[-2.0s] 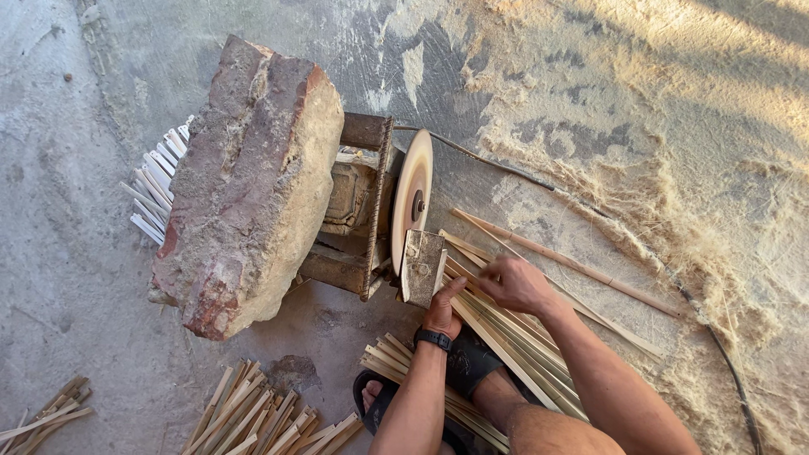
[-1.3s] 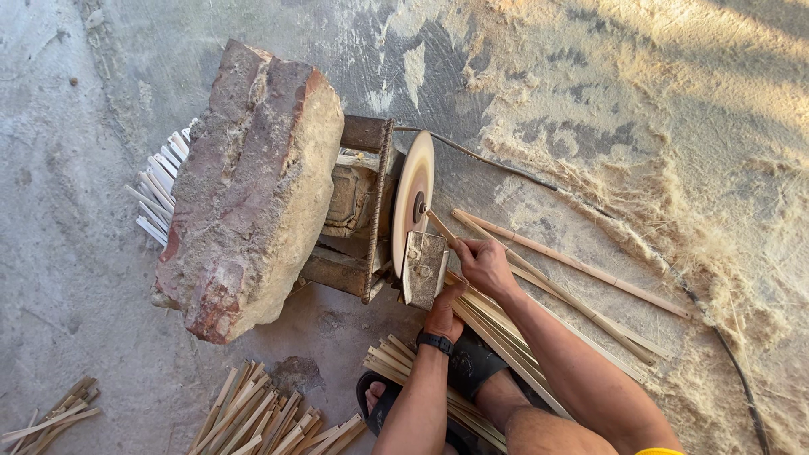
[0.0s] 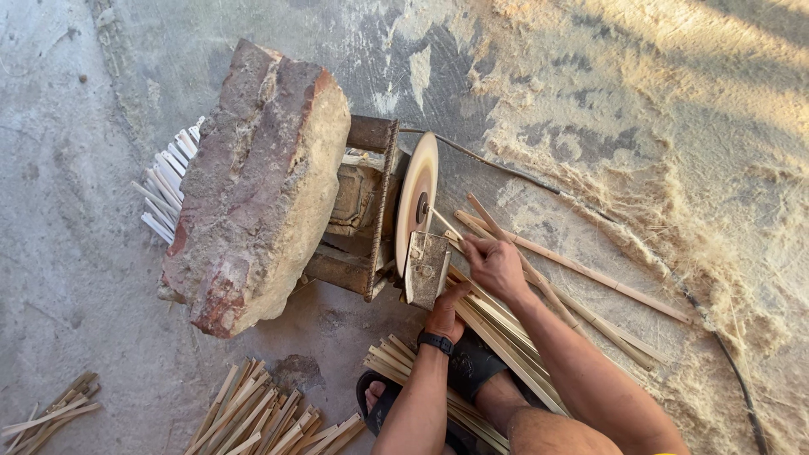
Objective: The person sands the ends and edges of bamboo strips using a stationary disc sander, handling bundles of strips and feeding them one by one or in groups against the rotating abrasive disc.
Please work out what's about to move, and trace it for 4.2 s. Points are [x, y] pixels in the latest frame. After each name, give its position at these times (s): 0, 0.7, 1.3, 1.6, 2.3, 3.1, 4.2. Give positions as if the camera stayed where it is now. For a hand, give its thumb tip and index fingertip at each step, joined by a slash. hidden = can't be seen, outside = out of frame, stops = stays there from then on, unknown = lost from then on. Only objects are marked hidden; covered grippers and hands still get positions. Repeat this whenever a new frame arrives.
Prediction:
bamboo strip: hidden hidden hidden hidden [529, 335] [516, 305] hidden
right hand: [464, 243]/[463, 238] [483, 273]/[481, 272] [461, 249]/[464, 247] [469, 244]/[472, 238] [482, 297]/[491, 296] [452, 249]/[449, 247] [455, 256]/[451, 263]

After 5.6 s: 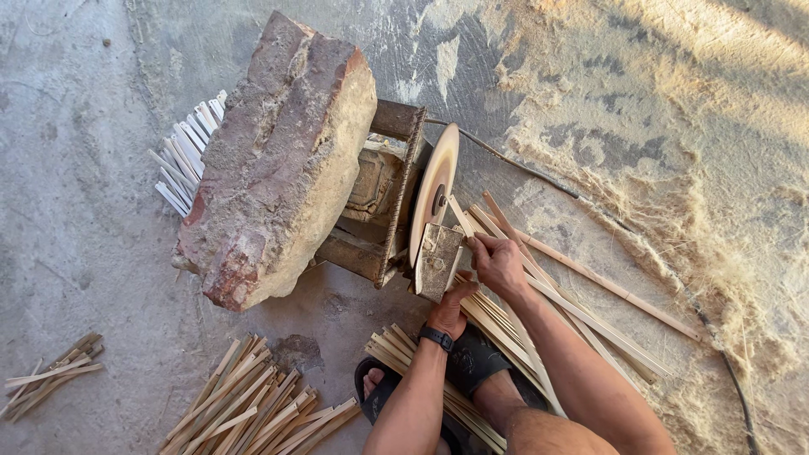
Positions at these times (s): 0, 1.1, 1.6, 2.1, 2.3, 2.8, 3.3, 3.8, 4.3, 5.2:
bamboo strip: hidden [539, 324] [523, 299] [549, 298] hidden hidden hidden hidden hidden hidden
bamboo strip: hidden hidden hidden hidden [540, 332] [529, 301] [543, 303] hidden hidden hidden
right hand: [470, 241]/[464, 241] [499, 285]/[497, 287] [473, 242]/[469, 238] [484, 245]/[488, 235] [492, 284]/[497, 279] [479, 237]/[477, 230] [477, 241]/[479, 232] [483, 256]/[479, 250] [474, 242]/[474, 235] [466, 243]/[457, 250]

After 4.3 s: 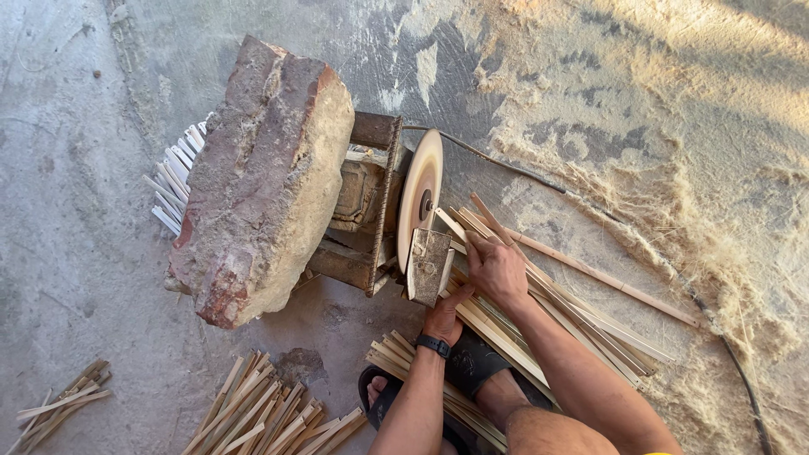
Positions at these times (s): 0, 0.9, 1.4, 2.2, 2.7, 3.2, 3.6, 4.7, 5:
bamboo strip: hidden [504, 314] [533, 298] hidden hidden hidden hidden hidden hidden
bamboo strip: hidden hidden hidden [522, 298] [544, 297] [560, 287] stops
right hand: [467, 243]/[467, 235] [459, 245]/[451, 252] [463, 242]/[464, 236] [464, 239]/[460, 236] [467, 240]/[470, 227] [476, 261]/[471, 259] [466, 243]/[463, 238] [467, 248]/[462, 244] [469, 247]/[470, 234]

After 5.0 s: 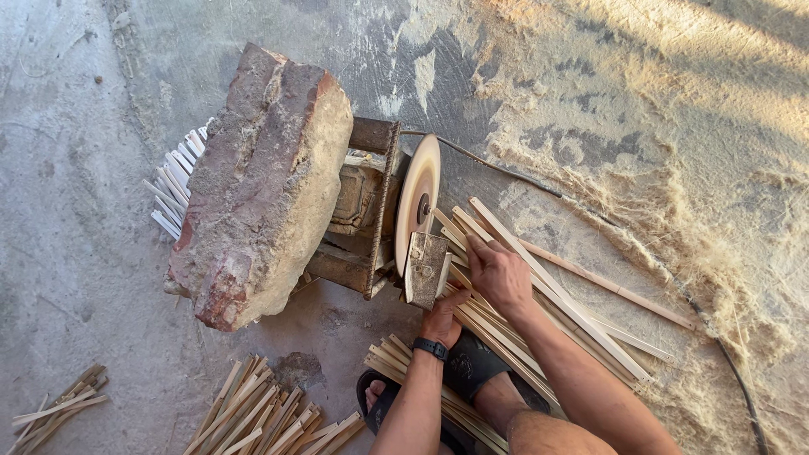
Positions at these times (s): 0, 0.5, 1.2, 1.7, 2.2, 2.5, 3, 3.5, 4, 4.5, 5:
bamboo strip: hidden [517, 340] [521, 302] [534, 302] hidden hidden hidden hidden hidden hidden hidden
bamboo strip: hidden hidden hidden hidden hidden hidden hidden hidden hidden [521, 334] [520, 305]
right hand: [468, 250]/[469, 238] [481, 297]/[483, 301] [460, 246]/[457, 244] [469, 253]/[474, 238] [475, 251]/[469, 250] [467, 250]/[465, 250] [484, 256]/[491, 241] [465, 253]/[462, 247] [463, 247]/[466, 235] [476, 289]/[480, 288] [469, 253]/[467, 247]

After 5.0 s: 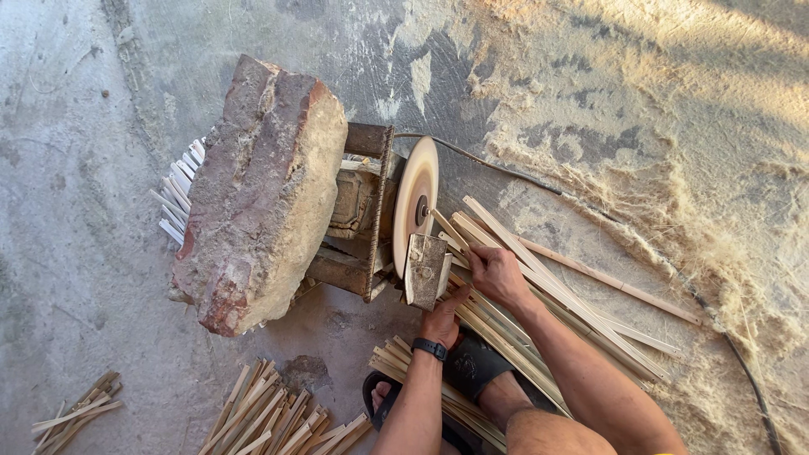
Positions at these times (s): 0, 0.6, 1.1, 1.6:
right hand: [468, 253]/[467, 247] [475, 278]/[483, 266] [461, 251]/[458, 243] [458, 248]/[459, 238]

